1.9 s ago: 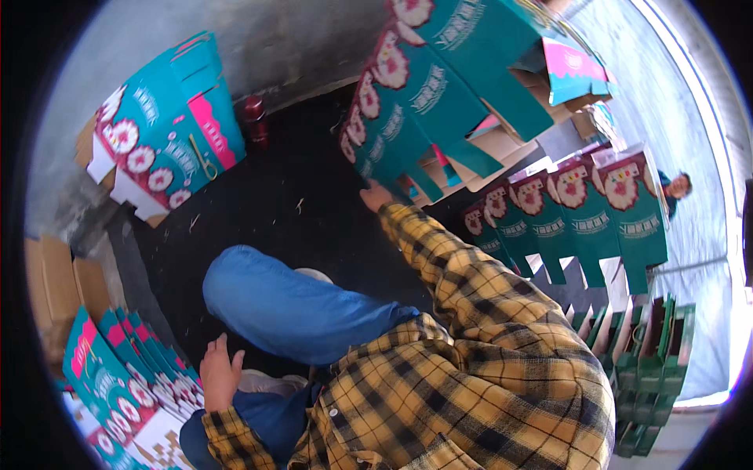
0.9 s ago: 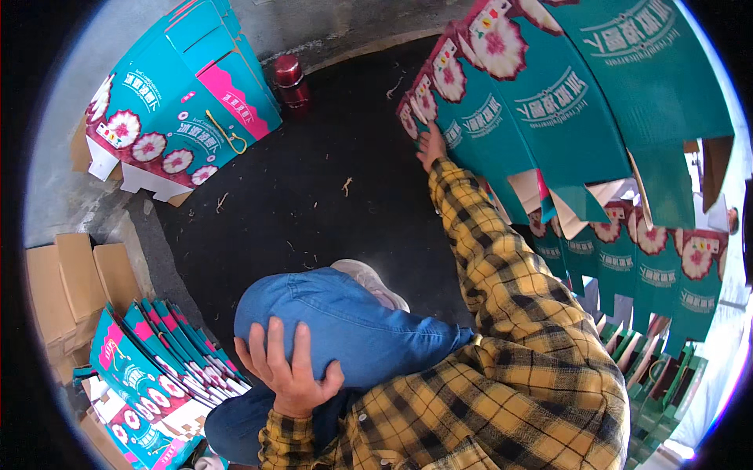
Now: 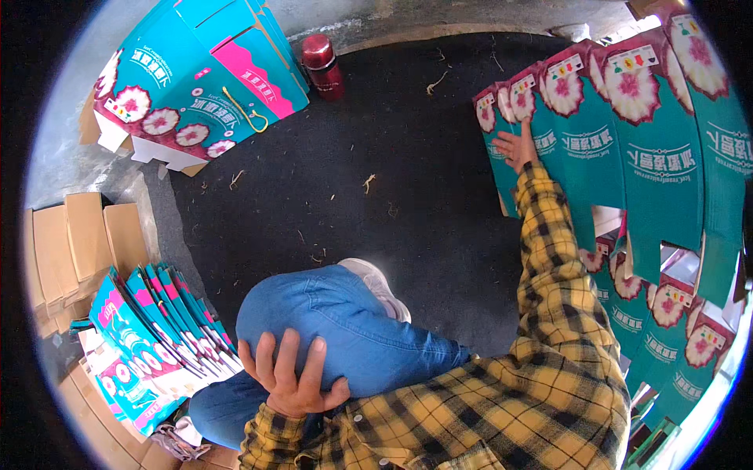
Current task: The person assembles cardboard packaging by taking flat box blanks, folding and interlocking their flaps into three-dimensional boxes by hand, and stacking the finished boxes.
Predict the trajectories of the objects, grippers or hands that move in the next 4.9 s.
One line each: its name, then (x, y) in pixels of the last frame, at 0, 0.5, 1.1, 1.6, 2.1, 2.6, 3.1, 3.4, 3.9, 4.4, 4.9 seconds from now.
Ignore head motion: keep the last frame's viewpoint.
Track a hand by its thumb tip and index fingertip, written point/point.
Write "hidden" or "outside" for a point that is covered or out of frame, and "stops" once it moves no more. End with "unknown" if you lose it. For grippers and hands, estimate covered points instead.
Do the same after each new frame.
stack of assembled teal boxes: (612, 153) (620, 144) (664, 256) stops
teal and pink cardboard gift box: (135, 335) (135, 335) (135, 335) (135, 335) (135, 335) (135, 335) (134, 340) (131, 340) (146, 340) (195, 317) (225, 322)
right hand: (528, 113)/(498, 129) (550, 117)/(529, 128) (450, 78)/(446, 53) (281, 375)/(256, 348) (183, 330)/(180, 321) (167, 345)/(173, 333) (138, 346)/(141, 343) (106, 339)/(108, 333) (69, 320)/(83, 273) (82, 282)/(107, 256) (178, 372)/(179, 295)

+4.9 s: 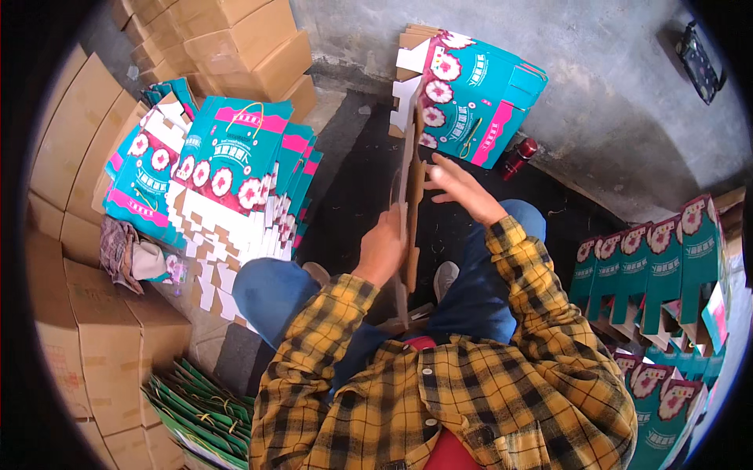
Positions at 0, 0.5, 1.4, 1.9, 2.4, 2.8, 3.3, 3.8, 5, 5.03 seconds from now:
teal and pink cardboard gift box: (409, 200) (418, 234) (435, 199) (442, 201) (437, 193) (405, 203) (389, 197) (390, 196) (396, 186) (398, 185)
left hand: (404, 221)/(399, 203) (398, 226)/(389, 196) (409, 262)/(426, 222) (429, 295)/(426, 261) (461, 256)/(456, 228) (391, 263)/(397, 241) (379, 231)/(363, 207) (397, 243)/(383, 221) (313, 224)/(324, 215) (313, 228)/(325, 220)
right hand: (438, 165)/(436, 156) (426, 198)/(432, 174) (462, 144)/(471, 137) (467, 144)/(468, 131) (466, 147)/(467, 131) (474, 129)/(456, 145) (434, 191)/(428, 153) (436, 208)/(422, 186) (484, 148)/(467, 159) (481, 151)/(466, 160)

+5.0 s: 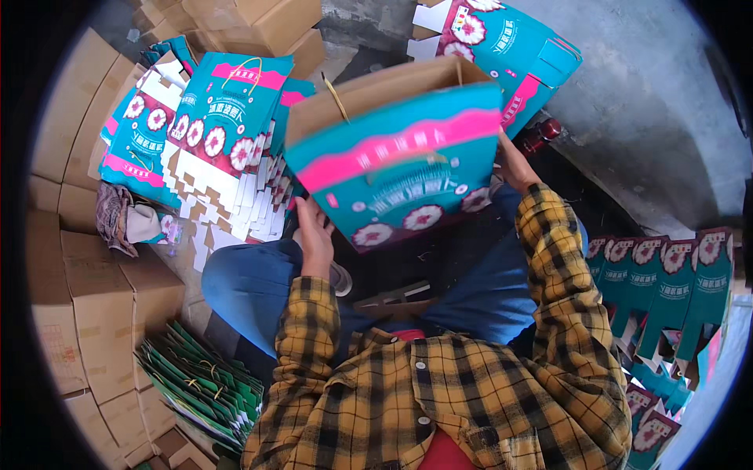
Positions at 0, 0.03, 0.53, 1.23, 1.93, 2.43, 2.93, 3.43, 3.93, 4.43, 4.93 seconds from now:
teal and pink cardboard gift box: (398, 159) (400, 158) (398, 180) (399, 184) (402, 190) (410, 191) (409, 190) (404, 187) (432, 180) (542, 230) (548, 236)
left hand: (302, 196)/(317, 186) (303, 200)/(318, 190) (320, 196)/(327, 189) (358, 199)/(350, 196) (330, 201)/(338, 196) (362, 221)/(338, 192) (345, 209)/(336, 203) (355, 203)/(351, 205) (372, 202)/(366, 194) (478, 218)/(478, 207) (460, 206)/(460, 194)
right hand: (501, 126)/(481, 135) (498, 129)/(479, 136) (457, 141)/(457, 147) (453, 114)/(462, 126) (454, 168)/(462, 140) (474, 141)/(492, 139) (454, 186)/(463, 150) (447, 174)/(461, 163) (480, 185)/(495, 172) (554, 287)/(567, 278) (490, 254)/(517, 238)

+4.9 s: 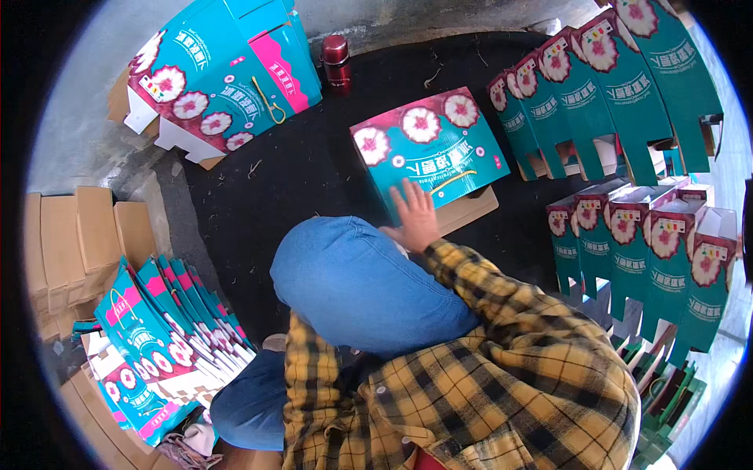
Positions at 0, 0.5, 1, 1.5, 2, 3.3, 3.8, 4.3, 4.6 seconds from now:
teal and pink cardboard gift box: (429, 153) (459, 144) (449, 151) stops
teal and pink cardboard gift box: (141, 347) (141, 347) (141, 347) (141, 347) (141, 347) (164, 356) (147, 343) (186, 324) (206, 319)
left hand: (314, 235)/(308, 219) (261, 335)/(245, 315) (224, 376)/(215, 376) (233, 374)/(215, 367) (234, 340)/(215, 324) (176, 363)/(157, 352) (163, 381)/(152, 374) (234, 370)/(190, 348) (224, 333)/(205, 316)
right hand: (395, 220)/(402, 183) (415, 191)/(420, 153) (363, 304)/(355, 299) (336, 294)/(327, 291) (283, 283)/(275, 282) (179, 334)/(187, 334) (115, 295)/(117, 295) (132, 149)/(129, 126) (138, 212)/(163, 216)

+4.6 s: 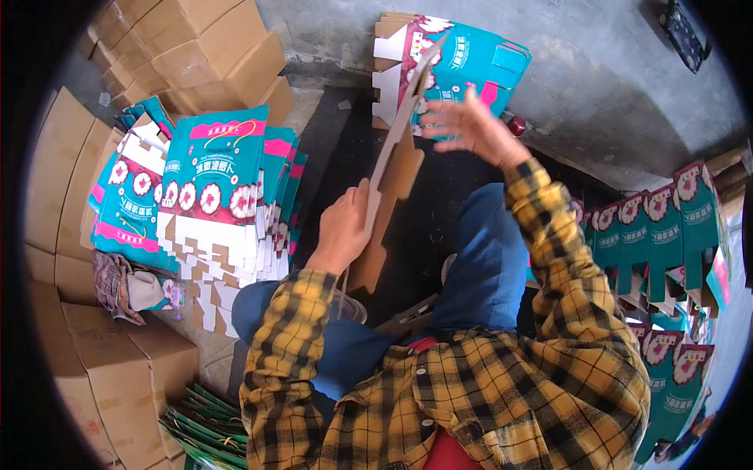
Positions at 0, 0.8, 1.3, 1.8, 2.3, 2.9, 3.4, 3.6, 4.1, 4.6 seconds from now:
teal and pink cardboard gift box: (388, 176) (414, 170) (432, 176) (443, 189) (433, 179) (424, 184) (396, 184) (398, 186) (394, 189) (383, 207)
left hand: (373, 202)/(370, 179) (366, 220)/(357, 183) (406, 251)/(414, 207) (426, 246)/(423, 213) (413, 245)/(408, 220) (389, 254)/(398, 232) (353, 214)/(334, 190) (378, 224)/(364, 199) (383, 228)/(368, 204) (290, 220)/(305, 223)
right hand: (466, 88)/(431, 104) (443, 119)/(441, 112) (452, 122)/(451, 112) (463, 134)/(459, 126) (454, 137)/(450, 133) (492, 132)/(484, 124) (449, 166)/(445, 149) (430, 195)/(425, 163) (427, 199)/(421, 175) (462, 143)/(450, 159)

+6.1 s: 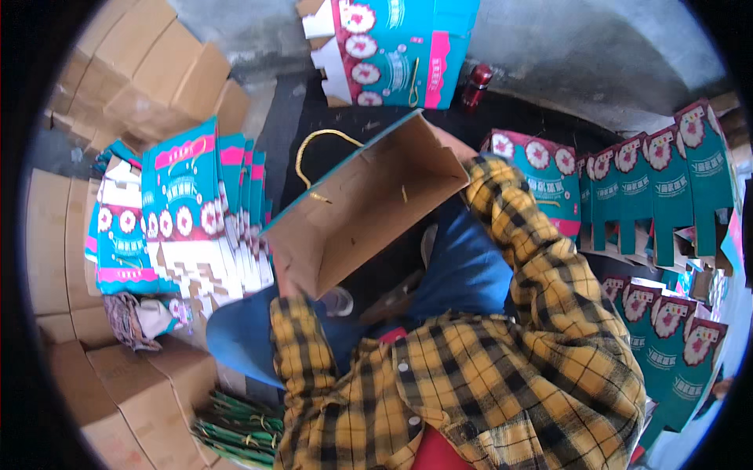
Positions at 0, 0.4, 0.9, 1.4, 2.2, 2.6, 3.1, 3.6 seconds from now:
teal and pink cardboard gift box: (367, 206) (356, 206) stops
left hand: (275, 237)/(280, 223) (289, 228)/(282, 227) (307, 217)/(301, 216) (293, 219)/(299, 219) (271, 234)/(285, 233) (274, 233)/(291, 225) (314, 248)/(296, 230) (315, 246)/(295, 229)
right hand: (415, 113)/(400, 124) (405, 131)/(402, 140) (396, 155)/(401, 153) (383, 115)/(391, 117) (385, 152)/(383, 134) (390, 172)/(387, 134) (388, 166)/(392, 138) (406, 199)/(403, 178)

